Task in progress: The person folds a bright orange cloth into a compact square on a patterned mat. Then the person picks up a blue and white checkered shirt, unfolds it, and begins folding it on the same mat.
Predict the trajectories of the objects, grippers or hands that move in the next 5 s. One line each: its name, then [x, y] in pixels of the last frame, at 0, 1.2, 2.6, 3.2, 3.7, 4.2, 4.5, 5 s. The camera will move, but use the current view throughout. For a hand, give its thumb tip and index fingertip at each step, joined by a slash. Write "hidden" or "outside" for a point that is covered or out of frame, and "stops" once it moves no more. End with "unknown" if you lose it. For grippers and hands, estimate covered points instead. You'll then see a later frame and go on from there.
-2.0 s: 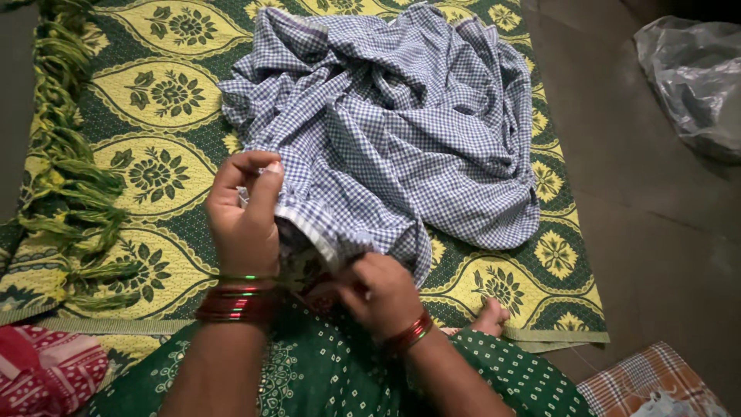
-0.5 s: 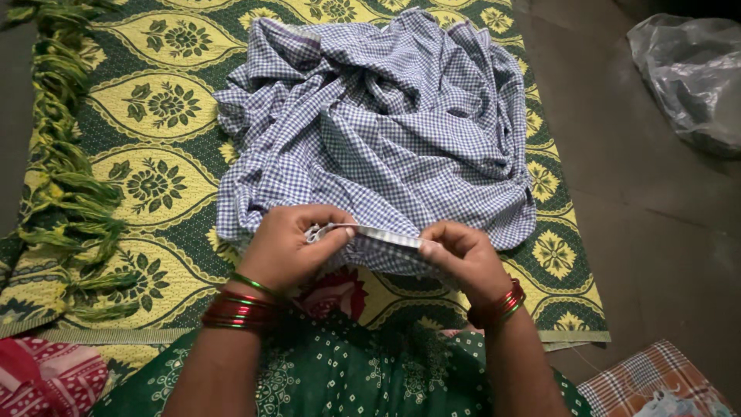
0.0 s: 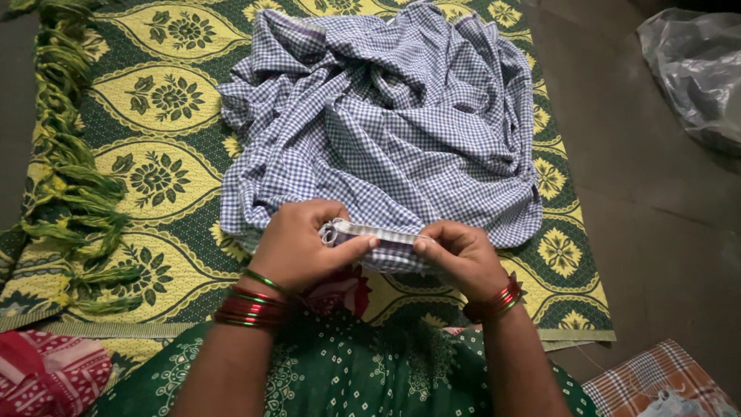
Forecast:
blue and white checkered cloth: [381, 137] [376, 138] [377, 141] [377, 136] [377, 132] [365, 130] [358, 123] [300, 126]
left hand: [367, 240]/[345, 235] [242, 166]/[230, 178] [399, 266]/[388, 245] [315, 183]/[310, 194] [303, 197]/[299, 205] [216, 175]/[219, 219] [193, 179]/[205, 213] [138, 181]/[156, 219]
right hand: [423, 246]/[416, 247] [413, 246]/[410, 247] [403, 251]/[397, 248] [390, 256]/[382, 246] [446, 239]/[434, 224] [420, 238]/[408, 231] [367, 262]/[357, 241] [394, 248]/[396, 221]

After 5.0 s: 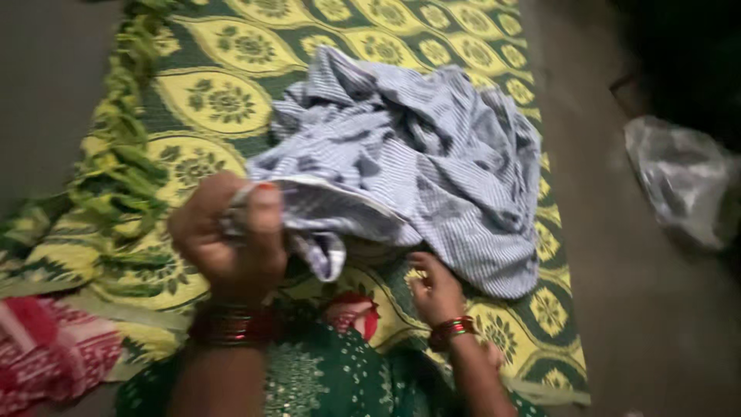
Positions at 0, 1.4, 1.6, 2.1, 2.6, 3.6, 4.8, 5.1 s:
blue and white checkered cloth: [403, 168] [454, 212] [460, 206] [493, 208] [493, 207] [489, 214] [483, 208] [485, 208]
left hand: [263, 188]/[256, 221] [313, 197]/[301, 215] [294, 189]/[290, 210] [357, 221]/[342, 230] [420, 290]/[399, 287] [396, 260]/[377, 264] [347, 215]/[333, 229] [341, 210]/[329, 228]
right hand: [413, 281]/[420, 255] [369, 328]/[382, 316] [403, 297]/[408, 293] [506, 284]/[518, 269] [409, 300]/[409, 291] [429, 311]/[420, 312] [431, 313]/[426, 307] [431, 305]/[428, 300]

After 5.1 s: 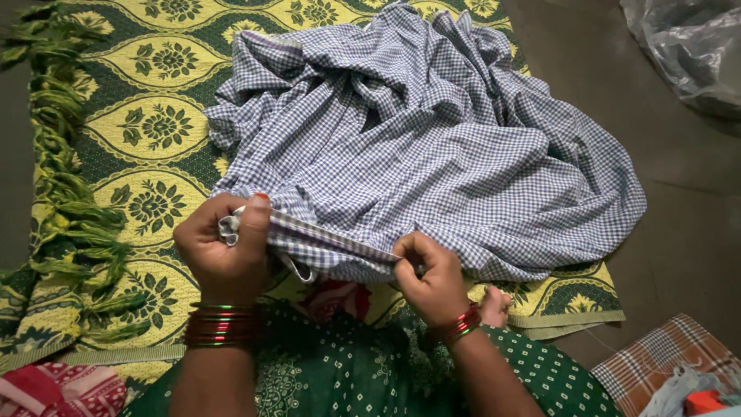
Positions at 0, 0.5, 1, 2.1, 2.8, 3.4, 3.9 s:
blue and white checkered cloth: [415, 148] [414, 151] [415, 150] [404, 151] [400, 153] [400, 155] [405, 156]
left hand: [260, 200]/[258, 221] [227, 189]/[235, 218] [234, 189]/[238, 219] [241, 183]/[242, 218] [249, 183]/[230, 202] [376, 251]/[360, 208] [373, 256]/[362, 237]
right hand: [402, 261]/[398, 257] [406, 243]/[404, 242] [423, 236]/[419, 233] [439, 224]/[440, 218] [425, 228]/[426, 222] [396, 242]/[392, 239] [385, 253]/[383, 244]

